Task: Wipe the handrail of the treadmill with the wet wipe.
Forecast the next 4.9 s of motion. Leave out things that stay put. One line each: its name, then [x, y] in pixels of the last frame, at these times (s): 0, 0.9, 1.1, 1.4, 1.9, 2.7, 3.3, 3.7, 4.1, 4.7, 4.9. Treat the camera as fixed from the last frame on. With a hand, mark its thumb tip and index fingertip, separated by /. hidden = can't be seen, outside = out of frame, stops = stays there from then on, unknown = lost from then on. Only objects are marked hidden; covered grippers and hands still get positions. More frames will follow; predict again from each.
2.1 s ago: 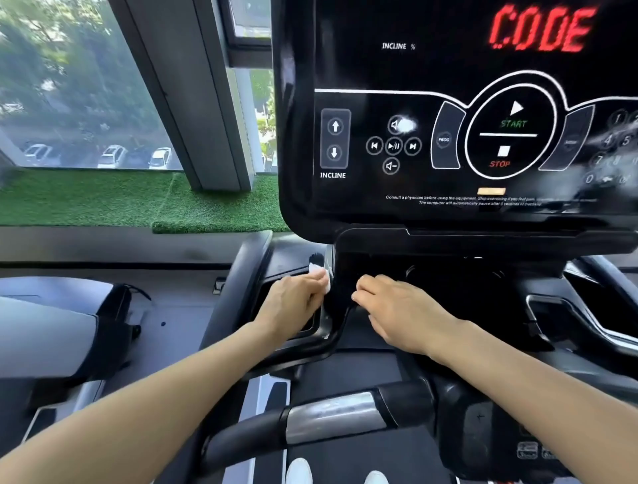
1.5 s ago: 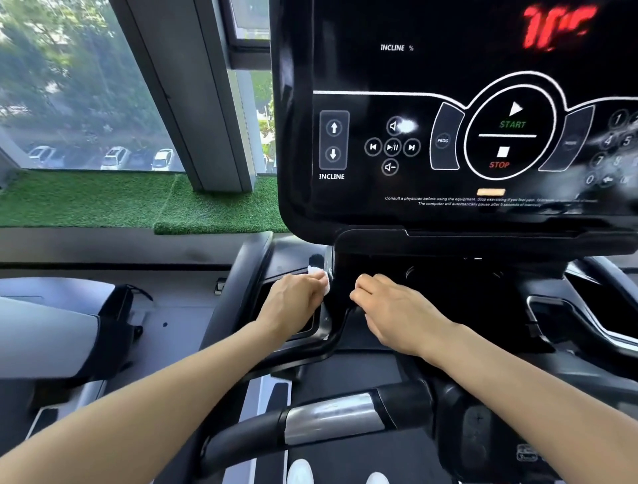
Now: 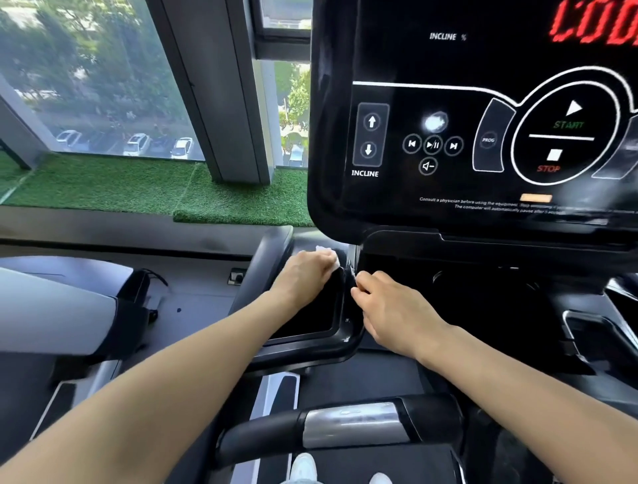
white wet wipe: [328, 257] [299, 262] [327, 253] [311, 252] [346, 252] [345, 319] [337, 348] [333, 348] [330, 346] [345, 341] [311, 349]
left hand: [334, 262]/[325, 273] [285, 268]/[291, 277] [321, 266]/[325, 269] [312, 259]/[311, 268] [350, 255]/[352, 256] [349, 317]/[352, 317] [342, 347]/[343, 349] [336, 348]/[340, 349] [332, 349]/[335, 351] [349, 340]/[350, 343] [314, 351]/[314, 353]

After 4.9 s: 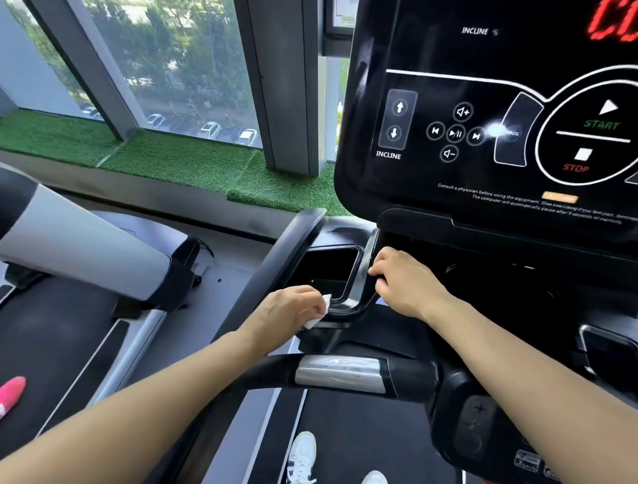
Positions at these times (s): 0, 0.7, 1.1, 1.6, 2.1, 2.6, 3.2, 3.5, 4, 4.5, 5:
white wet wipe: [319, 310] [294, 314] [290, 313] [312, 309] [315, 308] [339, 297] [331, 262] [315, 236] [313, 240] [354, 240] [348, 293]
left hand: [321, 312]/[321, 314] [297, 307]/[298, 311] [293, 304]/[296, 306] [312, 297]/[319, 297] [315, 295]/[320, 299] [335, 290]/[337, 288] [311, 270]/[313, 264] [289, 266]/[296, 257] [286, 266]/[296, 262] [299, 284]/[310, 281] [292, 294]/[302, 290]
right hand: [379, 275]/[368, 269] [350, 294]/[347, 295] [351, 295]/[347, 297] [352, 296]/[346, 296] [365, 285]/[355, 286] [370, 284]/[357, 284] [328, 255]/[327, 261] [323, 239]/[318, 239] [319, 241]/[316, 244] [358, 247]/[357, 248] [346, 285]/[348, 287]

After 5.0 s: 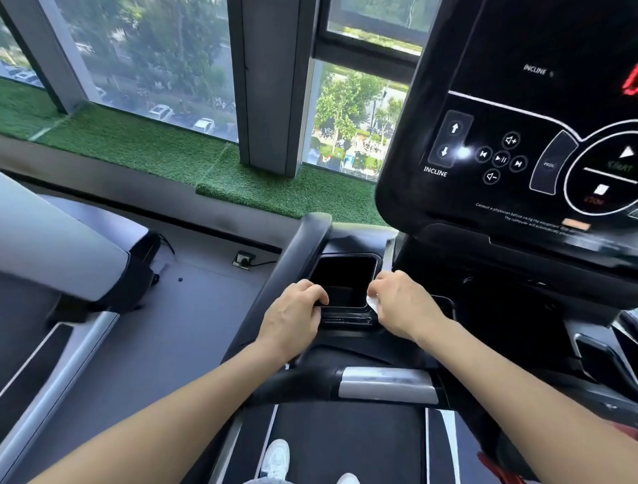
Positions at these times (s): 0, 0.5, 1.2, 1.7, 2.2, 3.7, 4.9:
white wet wipe: [373, 302] [338, 322] [282, 331] [359, 322] [288, 321] [274, 335] [347, 322]
left hand: [316, 302]/[326, 298] [283, 309]/[294, 307] [261, 328]/[272, 321] [274, 344]/[285, 332] [244, 357]/[259, 345] [240, 368]/[254, 356] [273, 343]/[286, 329]
right hand: [373, 294]/[371, 296] [344, 311]/[330, 305] [285, 321]/[279, 319] [354, 314]/[359, 313] [289, 310]/[296, 311] [284, 327]/[271, 331] [344, 312]/[344, 321]

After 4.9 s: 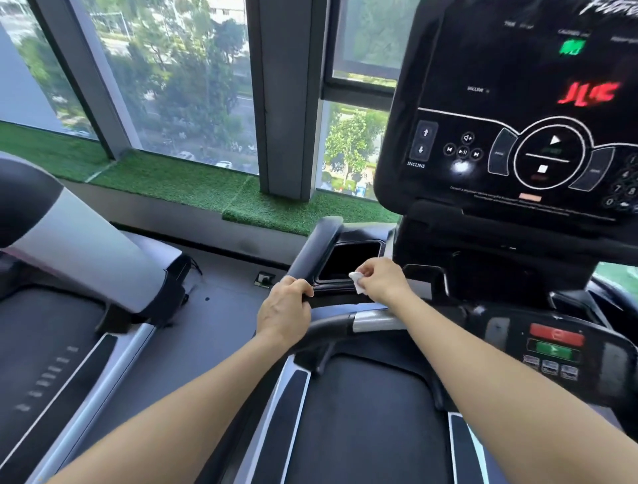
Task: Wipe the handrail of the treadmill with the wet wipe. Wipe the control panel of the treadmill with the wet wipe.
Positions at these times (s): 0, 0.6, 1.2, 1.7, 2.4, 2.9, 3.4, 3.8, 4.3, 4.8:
white wet wipe: [357, 281] [307, 295] [410, 239] [575, 261] outside outside outside outside outside outside
left hand: [301, 296]/[310, 288] [274, 306]/[282, 298] [404, 232]/[398, 232] [566, 262]/[574, 247] [630, 263]/outside outside outside outside [585, 281]/[612, 271] [595, 279]/[606, 285]
right hand: [354, 273]/[355, 281] [302, 288]/[306, 296] [410, 229]/[419, 229] [582, 248]/[593, 256] outside outside outside outside outside outside

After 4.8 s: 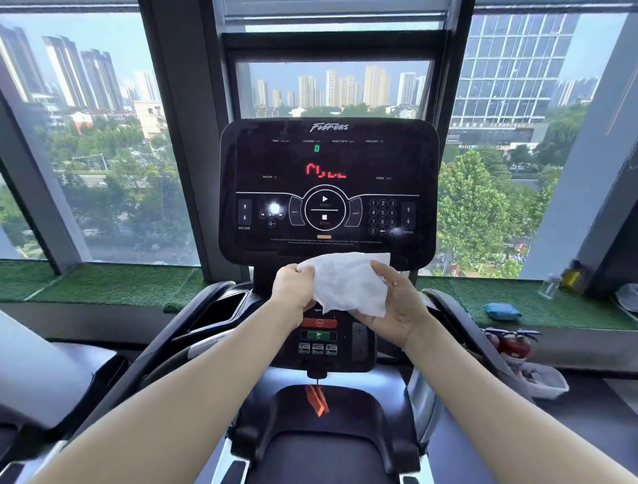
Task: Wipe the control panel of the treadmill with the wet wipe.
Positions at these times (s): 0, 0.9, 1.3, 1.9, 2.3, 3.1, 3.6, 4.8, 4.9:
white wet wipe: [348, 282] [333, 287] [346, 290] [349, 303] [345, 284] [354, 299] [356, 300] [311, 309] [298, 311]
right hand: [362, 264]/[351, 270] [329, 295]/[327, 282] [404, 279]/[408, 283] [340, 268]/[326, 283] [350, 278]/[344, 284] [360, 284]/[364, 281] [356, 303]/[365, 298] [317, 311]/[311, 306] [294, 308]/[295, 307]

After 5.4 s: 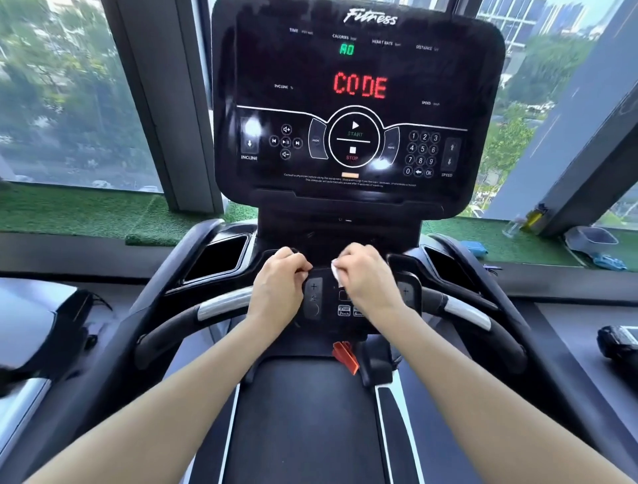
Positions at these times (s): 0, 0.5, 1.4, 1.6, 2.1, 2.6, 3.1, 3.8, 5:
white wet wipe: [336, 272] [343, 273] [378, 274] [333, 273] [365, 272] [299, 277] [396, 277] [432, 305] [350, 292]
left hand: [299, 271]/[306, 271] [299, 269]/[307, 271] [299, 268]/[308, 268] [297, 267]/[308, 267] [298, 270]/[307, 270] [277, 288]/[288, 271] [297, 286]/[306, 264] [298, 285]/[304, 263] [288, 300]/[298, 275]
right hand: [335, 260]/[338, 270] [343, 258]/[347, 267] [387, 264]/[376, 263] [339, 263]/[332, 268] [369, 262]/[360, 260] [302, 263]/[300, 268] [409, 275]/[397, 280] [435, 306]/[430, 301] [351, 288]/[346, 284]

